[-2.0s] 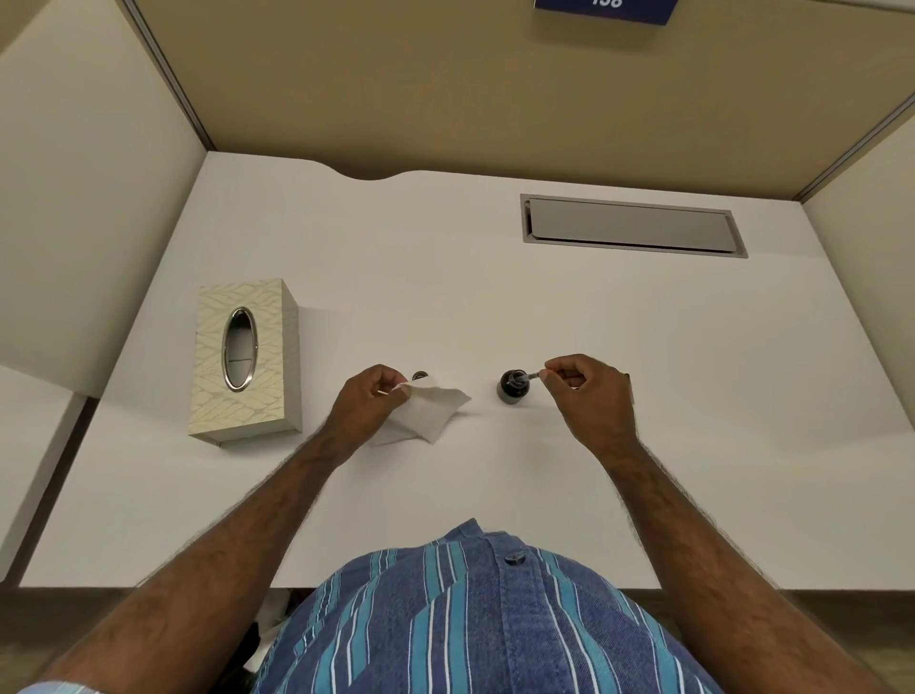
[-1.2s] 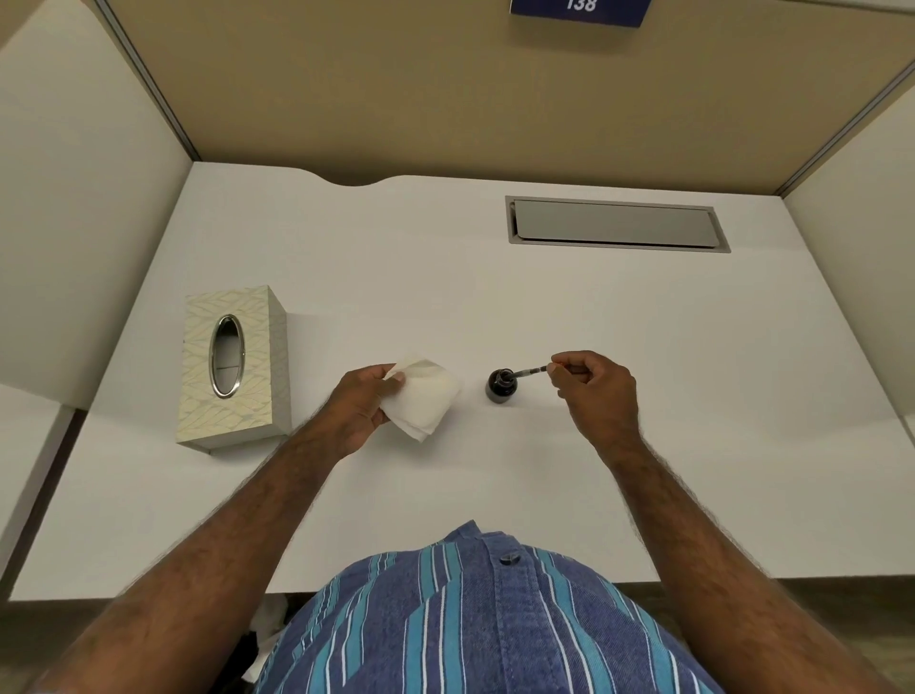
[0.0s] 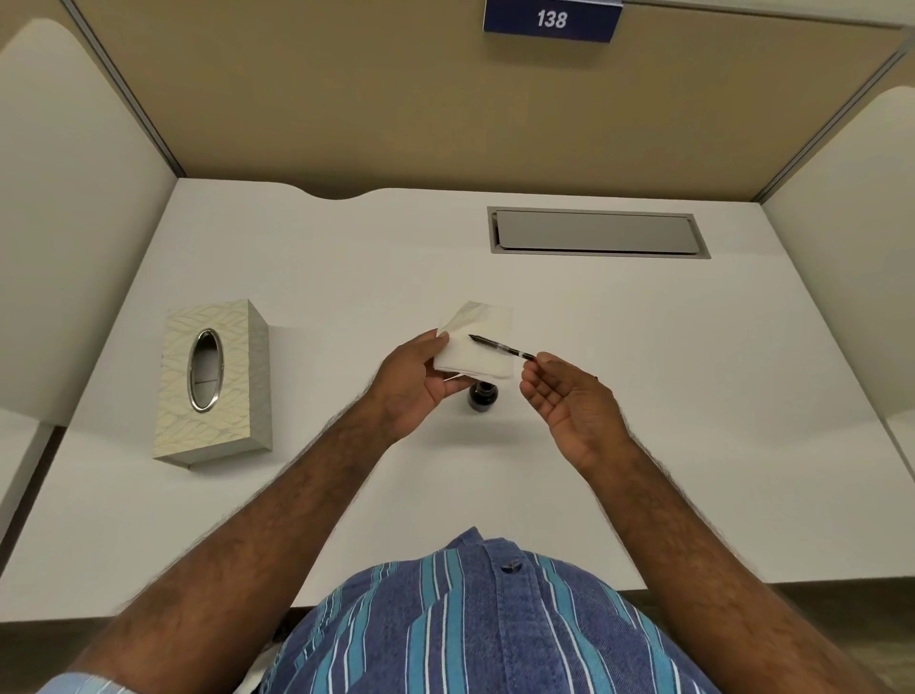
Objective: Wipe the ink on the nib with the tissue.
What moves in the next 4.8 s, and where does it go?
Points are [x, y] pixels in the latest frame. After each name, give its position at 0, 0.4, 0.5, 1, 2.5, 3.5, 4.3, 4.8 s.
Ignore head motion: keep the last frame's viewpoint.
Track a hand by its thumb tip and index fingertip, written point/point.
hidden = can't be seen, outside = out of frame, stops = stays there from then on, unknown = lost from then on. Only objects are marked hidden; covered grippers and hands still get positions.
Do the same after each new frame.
white paper tissue: [478, 341] [484, 321] [487, 315] [495, 306] [500, 289] [491, 291] stops
fountain pen nib section with ink converter: [496, 345] [498, 334] [500, 329] [502, 316] [499, 302] [504, 327] stops
left hand: [447, 338]/[467, 332] [448, 336]/[477, 324] [450, 334]/[481, 316] [471, 313]/[485, 299] [484, 314]/[502, 295] [473, 300]/[499, 294] [466, 294]/[486, 285] [471, 293]/[489, 285]
right hand: [542, 363]/[537, 361] [543, 358]/[540, 357] [545, 355]/[541, 353] [546, 342]/[541, 342] [537, 342]/[530, 339] [522, 348]/[518, 351] [533, 342]/[533, 338] [529, 345]/[532, 338]

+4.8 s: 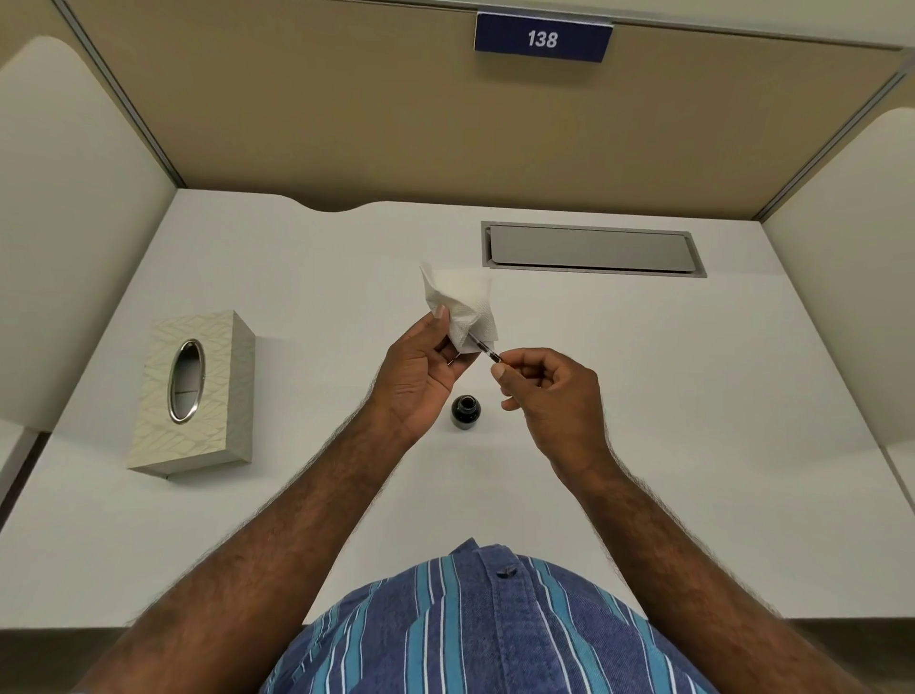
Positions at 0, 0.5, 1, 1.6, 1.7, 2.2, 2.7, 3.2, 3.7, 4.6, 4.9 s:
white paper tissue: [462, 305] [456, 302] [446, 296] [480, 310] [479, 311] [471, 308] [463, 302] [461, 303] [475, 305] [460, 299] [459, 297]
fountain pen nib section with ink converter: [478, 342] [469, 340] [470, 332] [493, 344] [490, 345] [479, 343] [474, 338] [482, 314] [484, 341] [481, 318] [482, 319]
left hand: [445, 312]/[464, 305] [441, 309]/[462, 306] [432, 305]/[444, 292] [464, 320]/[482, 313] [466, 319]/[480, 314] [450, 308]/[473, 304] [443, 299]/[468, 293] [444, 306]/[466, 296] [454, 310]/[477, 305] [443, 310]/[465, 296] [441, 309]/[463, 296]

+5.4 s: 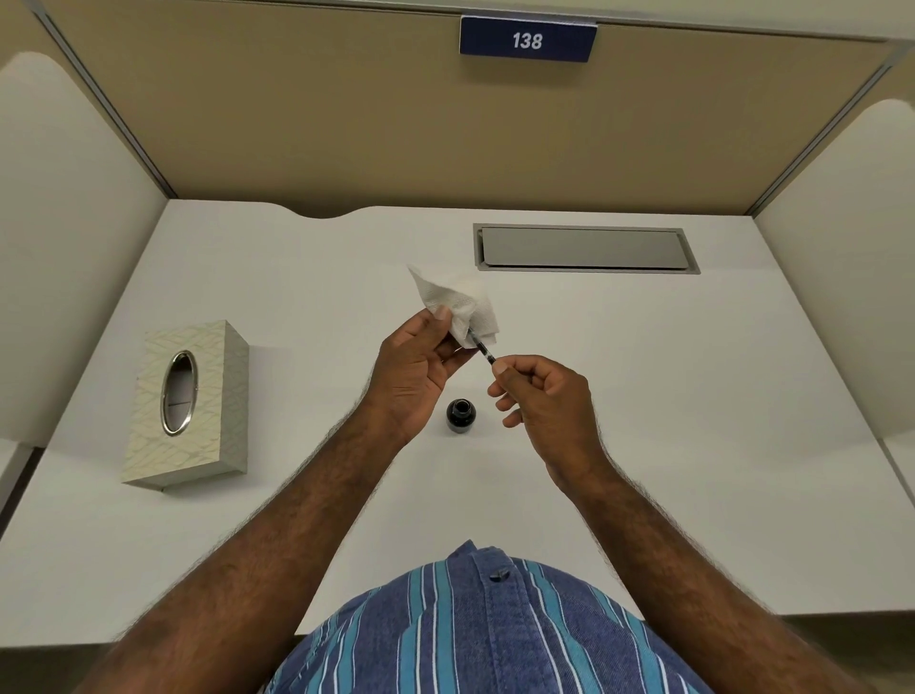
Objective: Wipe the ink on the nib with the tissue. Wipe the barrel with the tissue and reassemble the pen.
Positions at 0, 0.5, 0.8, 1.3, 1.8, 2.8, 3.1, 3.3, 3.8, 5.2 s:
white paper tissue: [460, 303] [441, 304] [436, 311] [465, 316] [468, 313] [457, 319] [452, 317] [451, 315] [443, 310] [473, 313]
fountain pen nib section with ink converter: [476, 341] [468, 337] [472, 332] [477, 332] [473, 333] [471, 345] [467, 344] [467, 341] [458, 336] [479, 331]
silver patterned pen barrel: hidden hidden hidden hidden hidden [554, 419] [549, 418] [535, 416] [508, 387] [503, 363]
left hand: [445, 315]/[462, 311] [432, 310]/[445, 305] [432, 320]/[441, 312] [446, 338]/[465, 314] [459, 328]/[472, 322] [449, 333]/[463, 325] [445, 332]/[458, 322] [444, 329]/[457, 318] [436, 325]/[450, 315] [462, 331]/[477, 320]
right hand: [503, 365]/[497, 368] [504, 373]/[499, 373] [508, 369]/[503, 369] [511, 368]/[505, 370] [508, 369]/[500, 370] [550, 432]/[567, 428] [556, 433]/[558, 442] [542, 431]/[545, 437] [519, 407]/[521, 408] [514, 380]/[520, 380]

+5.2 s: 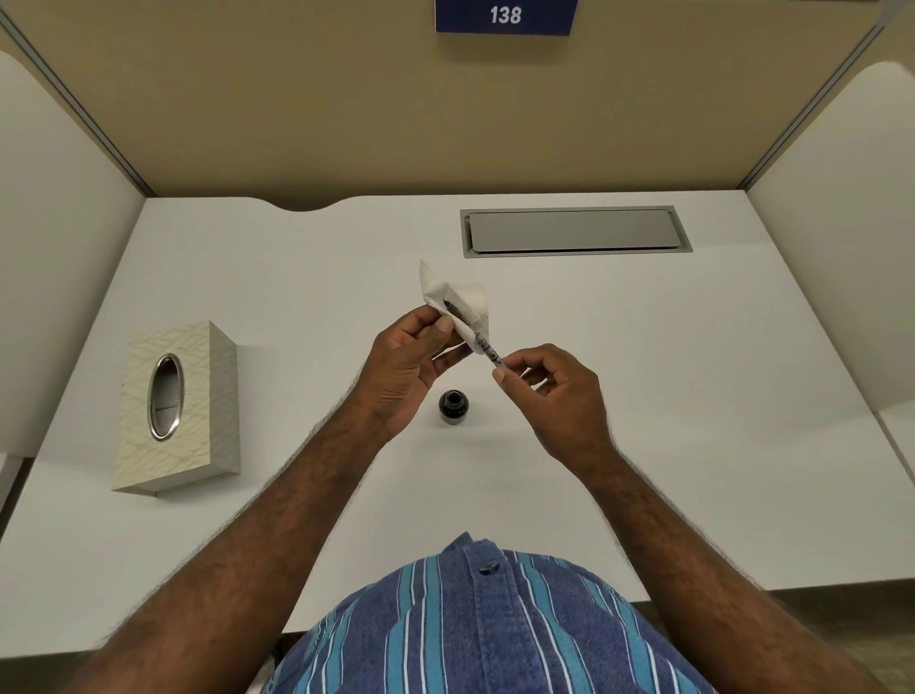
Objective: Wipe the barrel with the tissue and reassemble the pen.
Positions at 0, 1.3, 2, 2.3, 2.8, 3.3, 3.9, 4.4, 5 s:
white paper tissue: [457, 303] [443, 295] [444, 289] [444, 288] [443, 288] [439, 292] stops
fountain pen nib section with ink converter: [465, 322] [468, 319] [451, 311] [451, 311] [453, 311] [448, 313] stops
silver patterned pen barrel: [490, 353] [491, 354] [491, 344] [490, 339] [493, 335] [489, 342] stops
left hand: [447, 322]/[463, 310] [448, 322]/[451, 301] [444, 316]/[451, 302] [443, 316]/[452, 301] [444, 315]/[453, 303] [441, 317]/[449, 305] stops
right hand: [502, 370]/[508, 370] [501, 373]/[508, 370] [503, 361]/[513, 356] [511, 353]/[509, 352] [514, 347]/[507, 347] [502, 359]/[504, 350] [502, 363]/[501, 358] [510, 354]/[499, 362] [501, 363]/[504, 352]

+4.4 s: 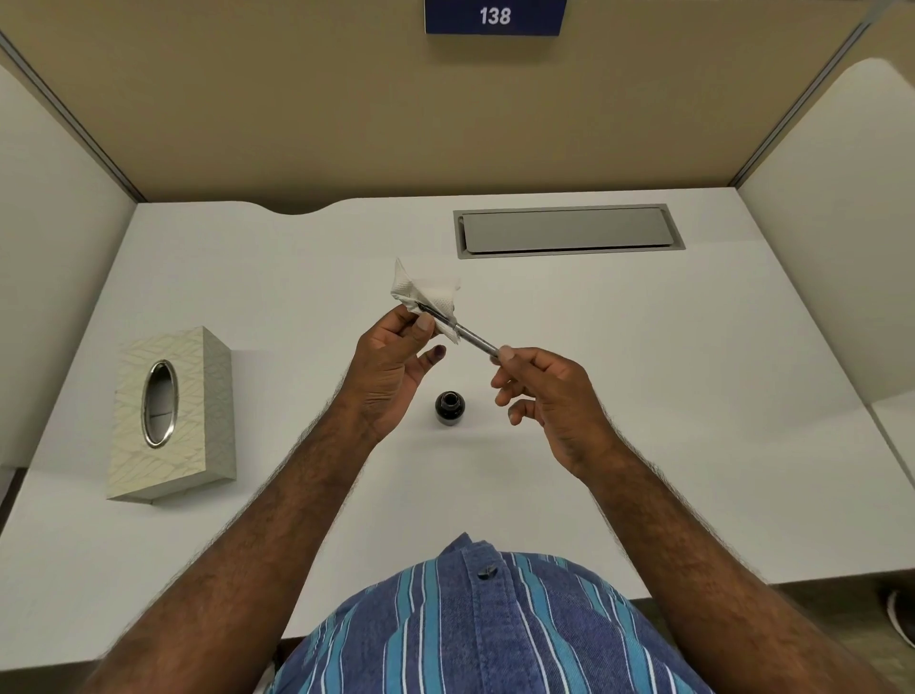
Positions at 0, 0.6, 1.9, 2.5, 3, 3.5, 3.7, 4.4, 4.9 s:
silver patterned pen barrel: [482, 343] [481, 342] [479, 349] [476, 353] [475, 361] [474, 357] stops
left hand: [429, 319]/[438, 307] [429, 317]/[437, 309] [433, 321]/[442, 315] [433, 324]/[444, 319] [436, 326]/[448, 320] [438, 326]/[448, 323] [438, 322]/[449, 321] [431, 319]/[442, 307] [432, 320]/[444, 318]
right hand: [505, 354]/[494, 363] [496, 363]/[499, 352] [495, 365]/[495, 359] [492, 370]/[491, 365] [495, 364]/[482, 385] [489, 368]/[479, 377] [491, 366]/[481, 374] [497, 365]/[500, 358] [495, 373]/[496, 365]

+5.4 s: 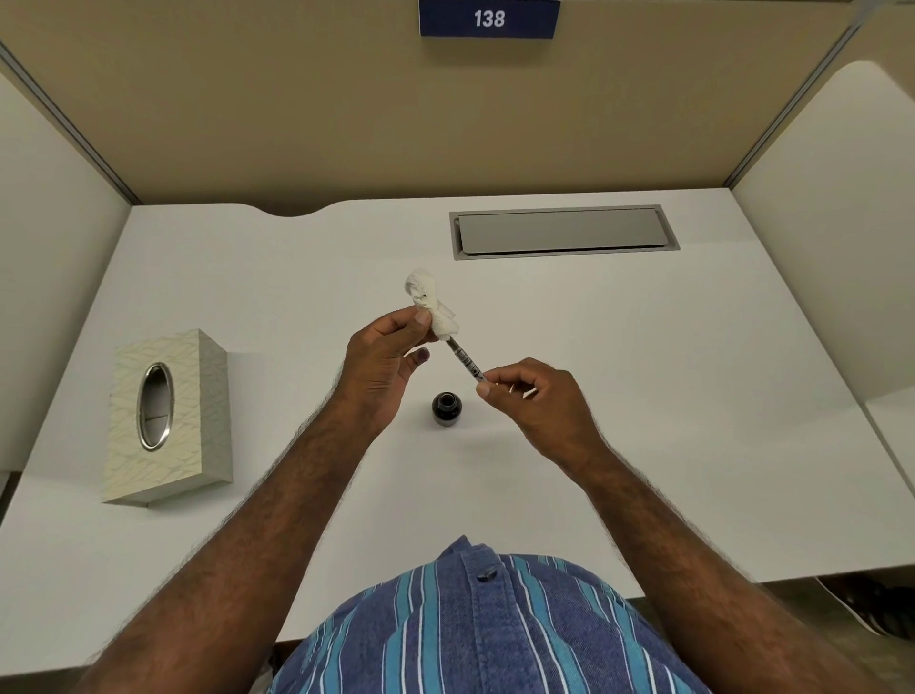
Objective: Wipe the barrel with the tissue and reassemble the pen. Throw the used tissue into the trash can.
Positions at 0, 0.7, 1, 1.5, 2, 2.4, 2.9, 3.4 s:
white paper tissue: [430, 303] [387, 354] [375, 373] [368, 378] [372, 381] [381, 409] [349, 501] [216, 650]
silver patterned pen barrel: [467, 362] [509, 412] [503, 418] stops
left hand: [425, 318]/[435, 316] [384, 364]/[394, 361] [369, 385]/[378, 383] [363, 389]/[372, 388] [370, 395]/[377, 391] [380, 431]/[384, 421] [357, 521]/[351, 515] [199, 664]/[184, 645]
right hand: [484, 386]/[487, 382] [511, 428]/[514, 440] [509, 436]/[511, 451] [512, 434]/[515, 437] [507, 427]/[519, 421] [489, 415]/[491, 411] [366, 501]/[350, 461] [205, 633]/[197, 627]

